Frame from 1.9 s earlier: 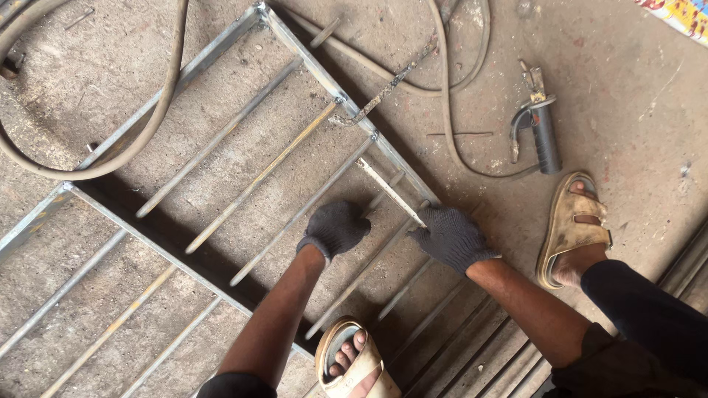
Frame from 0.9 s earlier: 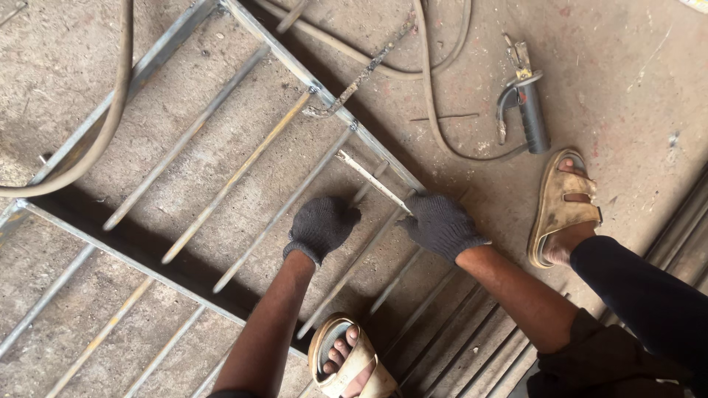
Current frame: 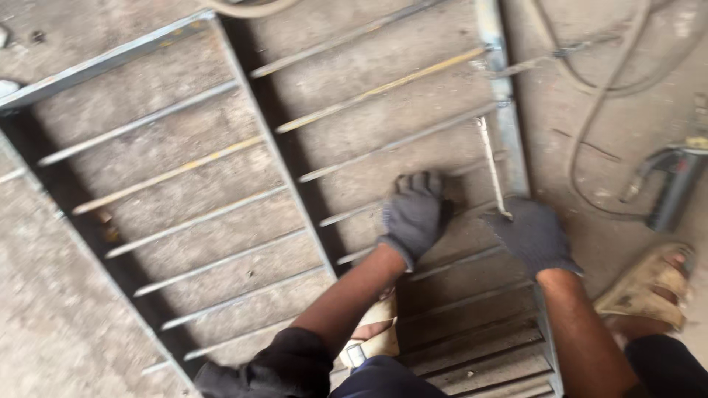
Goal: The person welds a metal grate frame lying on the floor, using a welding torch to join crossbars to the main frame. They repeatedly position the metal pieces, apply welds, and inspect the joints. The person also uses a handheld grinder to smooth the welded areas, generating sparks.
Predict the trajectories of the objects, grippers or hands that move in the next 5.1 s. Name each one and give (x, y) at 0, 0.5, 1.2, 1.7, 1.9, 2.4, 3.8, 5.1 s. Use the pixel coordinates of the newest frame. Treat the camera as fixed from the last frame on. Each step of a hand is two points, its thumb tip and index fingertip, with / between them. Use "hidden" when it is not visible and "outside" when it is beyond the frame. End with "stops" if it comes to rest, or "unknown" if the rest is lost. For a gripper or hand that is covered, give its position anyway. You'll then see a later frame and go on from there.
blue tape measure: (496, 182) (501, 183) (556, 190) (508, 185) (496, 183) (503, 179) (490, 179) (491, 178)
left hand: (453, 204)/(432, 171) (466, 242)/(447, 169) (460, 227)/(440, 172) (461, 232)/(439, 177) (463, 235)/(446, 170) (465, 229)/(444, 175) (462, 233)/(446, 172) (459, 232)/(439, 181)
right hand: (482, 216)/(500, 214) (489, 217)/(507, 214) (539, 211)/(541, 208) (503, 224)/(519, 224) (489, 218)/(504, 211) (492, 211)/(508, 214) (490, 219)/(504, 218) (488, 219)/(503, 221)

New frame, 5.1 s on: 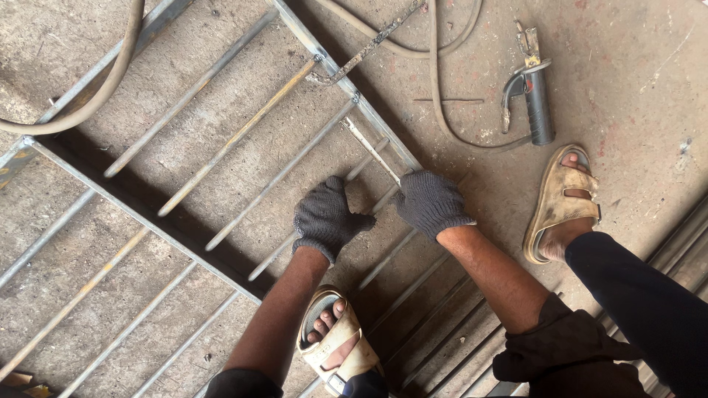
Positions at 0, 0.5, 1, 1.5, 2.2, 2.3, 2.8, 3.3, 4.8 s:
left hand: (374, 225)/(339, 187) (375, 223)/(340, 178) (371, 213)/(339, 182) (371, 212)/(339, 180) (371, 212)/(339, 182) (372, 212)/(341, 179) stops

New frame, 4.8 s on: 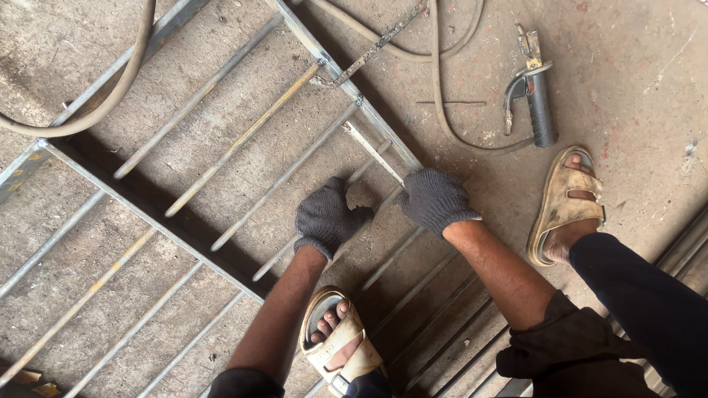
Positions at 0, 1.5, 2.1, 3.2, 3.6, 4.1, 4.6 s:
blue tape measure: (385, 165) (386, 166) (386, 164) (385, 164) (386, 164) (386, 164) (403, 170)
left hand: (374, 213)/(343, 178) (374, 203)/(345, 179) (374, 200)/(346, 178) (364, 198)/(344, 186) (361, 199)/(344, 191) stops

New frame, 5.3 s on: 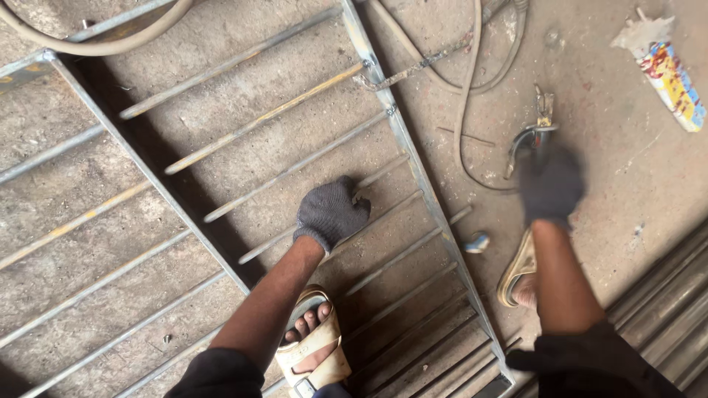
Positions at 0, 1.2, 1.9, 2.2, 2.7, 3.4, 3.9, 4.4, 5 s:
welding electrode holder with cable: (544, 138) (453, 211) (451, 208) (448, 205) (449, 203) (445, 205) (443, 206) (436, 210) (479, 118)
right hand: (522, 154)/(543, 153) (455, 228)/(461, 199) (452, 228)/(459, 206) (450, 227)/(455, 204) (447, 223)/(452, 197) (444, 225)/(453, 205) (440, 229)/(453, 210) (438, 233)/(453, 212) (476, 96)/(467, 97)

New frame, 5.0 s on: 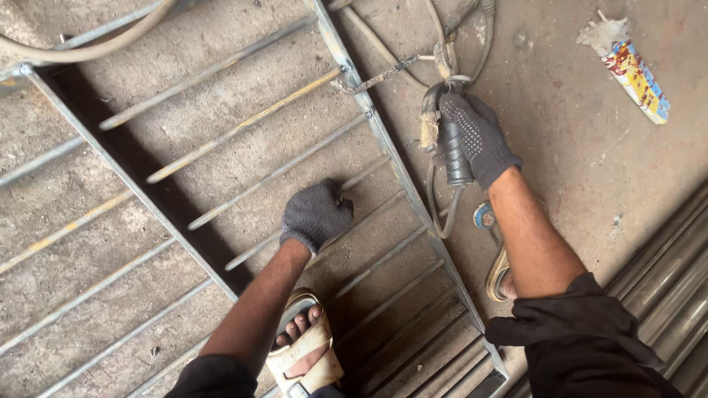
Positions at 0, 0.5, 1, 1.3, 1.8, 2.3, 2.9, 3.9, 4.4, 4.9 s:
welding electrode holder with cable: (452, 119) (433, 121) (437, 123) (438, 128) (440, 135) (434, 172) (428, 214) (425, 207) stops
left hand: (347, 201)/(339, 191) (347, 200)/(340, 186) (349, 200)/(339, 188) (345, 205)/(329, 200) (340, 205)/(329, 205) (342, 200)/(332, 199) (346, 201)/(343, 187) (342, 201)/(333, 194) (343, 202)/(337, 192) (345, 201)/(338, 187)
right hand: (450, 100)/(442, 101) (424, 101)/(418, 104) (433, 107)/(425, 108) (432, 106)/(427, 108) (428, 113)/(426, 113) (422, 111)/(425, 104) (422, 231)/(429, 189) (421, 220)/(428, 193) (421, 219)/(432, 182) (419, 216)/(436, 203)

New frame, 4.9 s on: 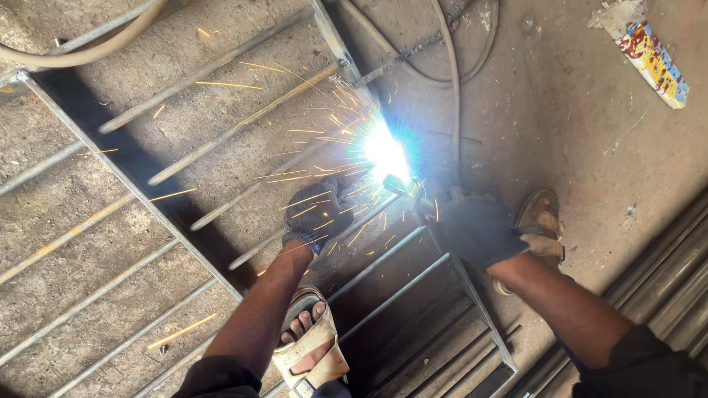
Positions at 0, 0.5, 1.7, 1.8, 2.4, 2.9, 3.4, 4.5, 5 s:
blue tape measure: (488, 212) (488, 212) (425, 240) (422, 238) (431, 241) (423, 247) (418, 248) (416, 240) (417, 238)
welding electrode holder with cable: (428, 203) (514, 128) (529, 131) stops
left hand: (348, 199)/(341, 184) (348, 200)/(340, 187) (424, 217)/(428, 219) (423, 217)/(422, 218) (382, 204)/(372, 203) (368, 226)/(361, 224) (373, 222)/(361, 224) (388, 267)/(363, 215) (393, 256)/(363, 214)
right hand: (423, 212)/(440, 199) (508, 142)/(527, 115) (429, 237)/(424, 218) (415, 247)/(422, 214) (451, 277)/(452, 261) (438, 280)/(441, 262) (436, 281)/(443, 267) (441, 277)/(448, 263) (442, 274)/(450, 268)

